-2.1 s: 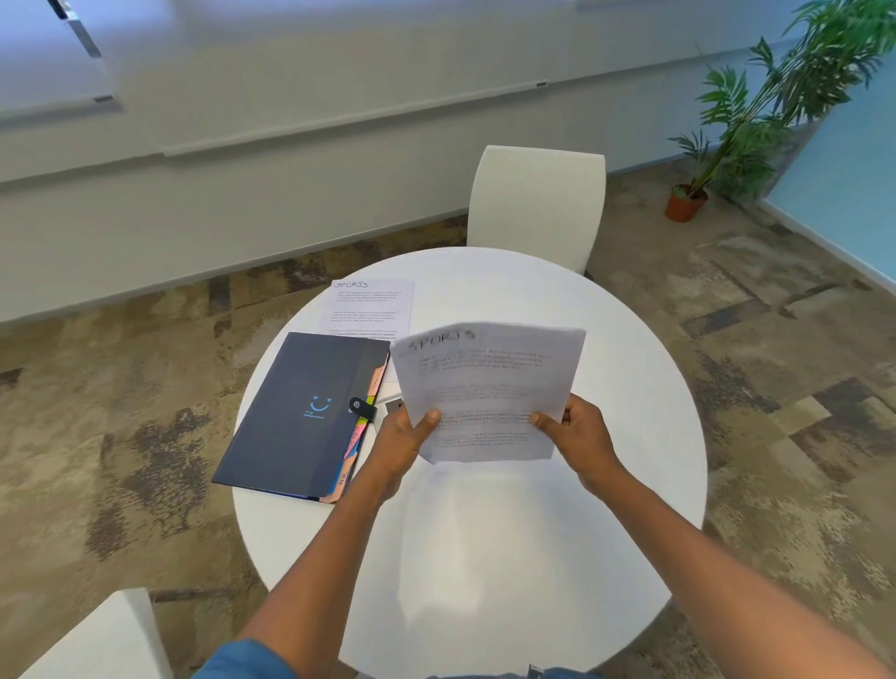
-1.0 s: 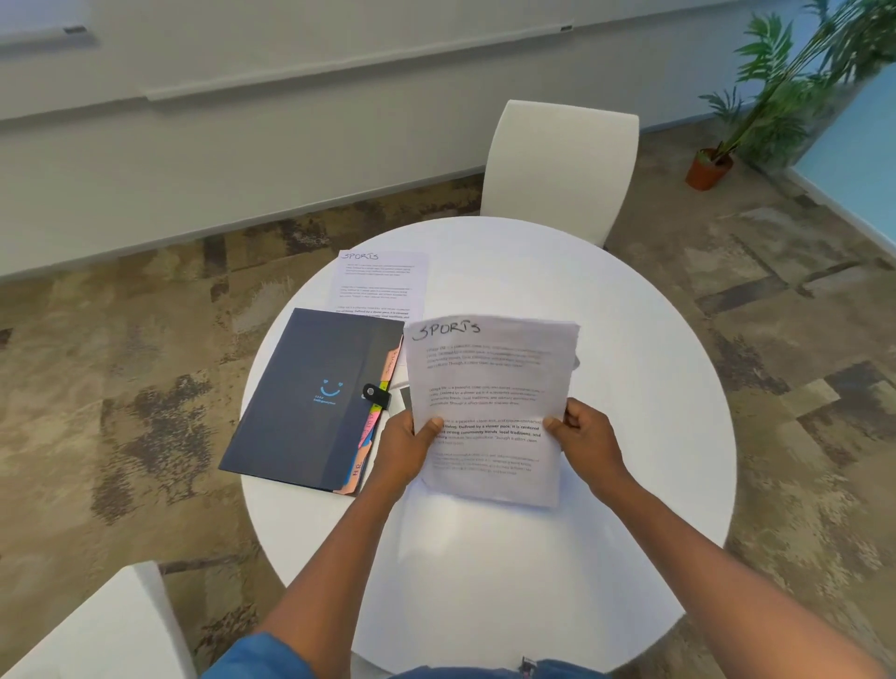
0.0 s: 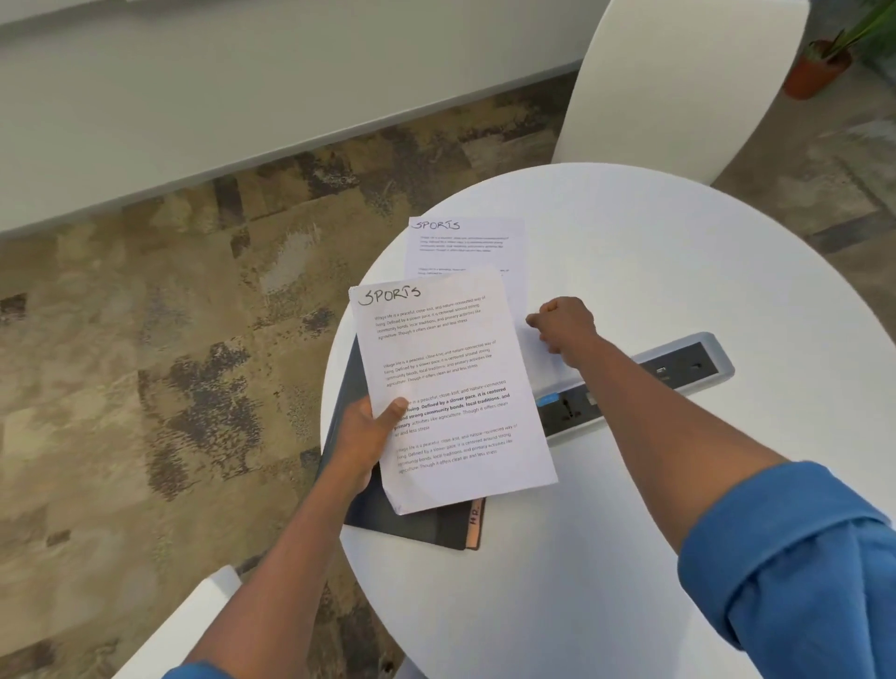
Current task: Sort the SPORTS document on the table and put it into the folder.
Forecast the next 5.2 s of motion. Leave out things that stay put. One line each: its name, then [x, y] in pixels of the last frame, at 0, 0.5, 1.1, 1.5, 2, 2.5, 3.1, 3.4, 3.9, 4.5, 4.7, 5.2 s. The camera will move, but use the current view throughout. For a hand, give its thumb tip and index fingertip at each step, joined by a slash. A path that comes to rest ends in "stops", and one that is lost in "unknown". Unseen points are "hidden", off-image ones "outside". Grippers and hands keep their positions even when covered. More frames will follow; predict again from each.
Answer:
stack of white SPORTS papers: [449, 389] [427, 387] [455, 395] [507, 432] [625, 472] [736, 487] [762, 474] [765, 470] [771, 495] [728, 532] [729, 532] [713, 521]
single white SPORTS sheet: [473, 260] [471, 272] [554, 247] [679, 219] [729, 347] [709, 410] [711, 418] [713, 424] [718, 449] [686, 498] [689, 499] [678, 493]
left hand: [403, 400]/[405, 391] [385, 403]/[384, 393] [406, 407]/[406, 395] [457, 438]/[456, 427] [578, 460]/[587, 440] [689, 474]/[679, 456] [705, 526]/[683, 456] [716, 530]/[701, 471] [727, 555]/[706, 500] [688, 542]/[662, 502] [678, 537]/[657, 501] [660, 536]/[638, 505]
right hand: [533, 326]/[547, 322] [516, 317]/[527, 306] [619, 279]/[619, 282] [775, 269]/[775, 268] [844, 408]/[849, 409] [842, 470]/[847, 469] [862, 484]/[868, 481] [853, 495]/[868, 469] [834, 518]/[841, 487] [794, 522]/[794, 504] [795, 525]/[800, 508] [780, 537]/[773, 513]

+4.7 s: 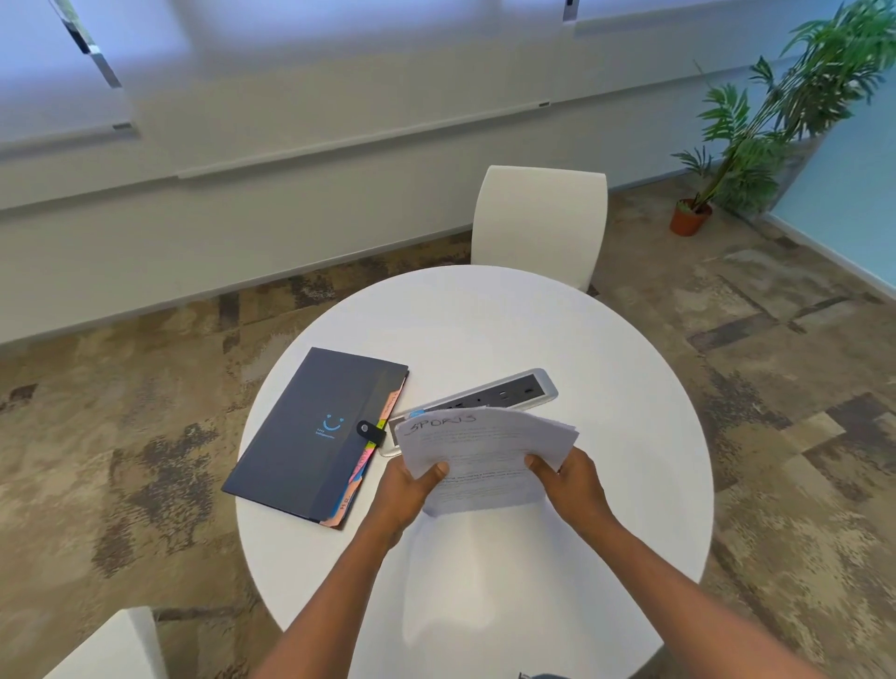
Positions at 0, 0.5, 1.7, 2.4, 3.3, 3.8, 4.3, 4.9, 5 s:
stack of white SPORTS papers: [486, 459] [486, 460] [457, 506] [438, 460] [360, 430] [345, 427] [338, 428] hidden hidden
single white SPORTS sheet: [486, 459] [486, 460] [457, 506] [438, 460] [360, 430] [345, 427] [338, 428] hidden hidden
dark folder with blue smiley: [318, 434] [318, 434] [318, 434] [311, 425] [296, 422] [296, 419] [300, 418] [314, 424] [315, 425]
left hand: [448, 461]/[440, 441] [444, 468]/[437, 452] [350, 477]/[327, 464] [313, 463]/[313, 477] [298, 452]/[291, 471] [299, 447]/[289, 464] [302, 446]/[287, 459] [336, 464]/[325, 476] [335, 467]/[324, 474]
right hand: [529, 453]/[531, 442] [531, 471]/[530, 456] [501, 513]/[501, 502] [478, 476]/[479, 466] [393, 438]/[395, 429] [362, 428]/[367, 422] [343, 430]/[344, 434] [387, 436]/[387, 426] [394, 441]/[397, 426]

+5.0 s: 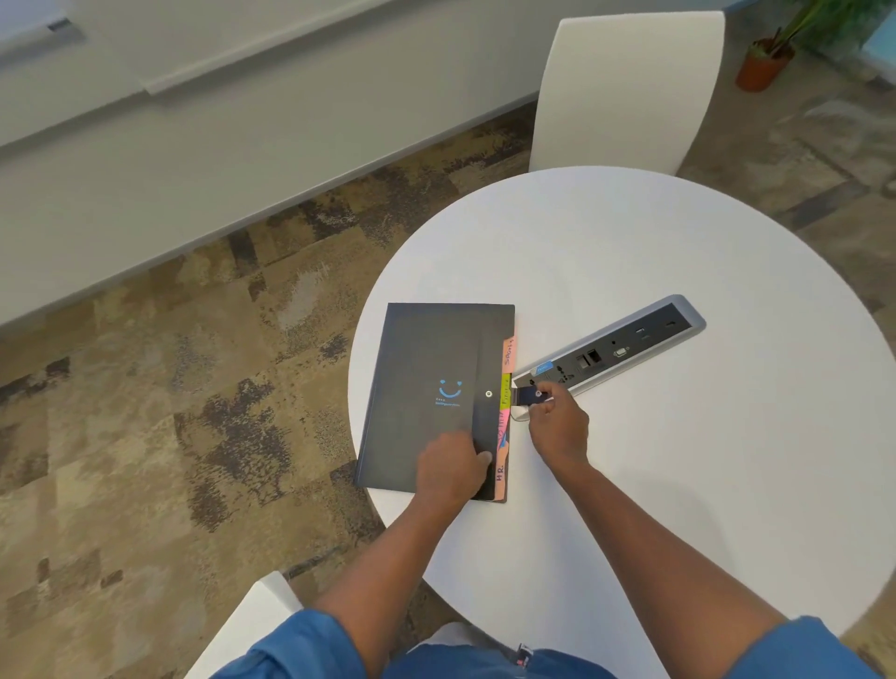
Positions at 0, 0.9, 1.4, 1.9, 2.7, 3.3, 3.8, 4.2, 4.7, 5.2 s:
dark folder with blue smiley: [437, 398] [444, 416] [443, 416] [443, 416] [450, 424] [521, 319] [526, 268] [529, 265] stops
left hand: [484, 449]/[470, 455] [495, 494]/[486, 424] [495, 492]/[484, 423] [497, 493]/[486, 424] [408, 461]/[374, 448] [466, 367]/[456, 336] [474, 312]/[466, 283] [485, 305]/[477, 285] [523, 315]/[506, 290] [529, 300]/[506, 271]
right hand: [540, 409]/[537, 390] [514, 435]/[499, 402] [506, 430]/[498, 399] [504, 432]/[498, 401] [524, 466]/[523, 436] [611, 347]/[592, 322] [605, 284]/[592, 264] [605, 269]/[607, 253] [566, 297]/[576, 271] [569, 292]/[590, 258]

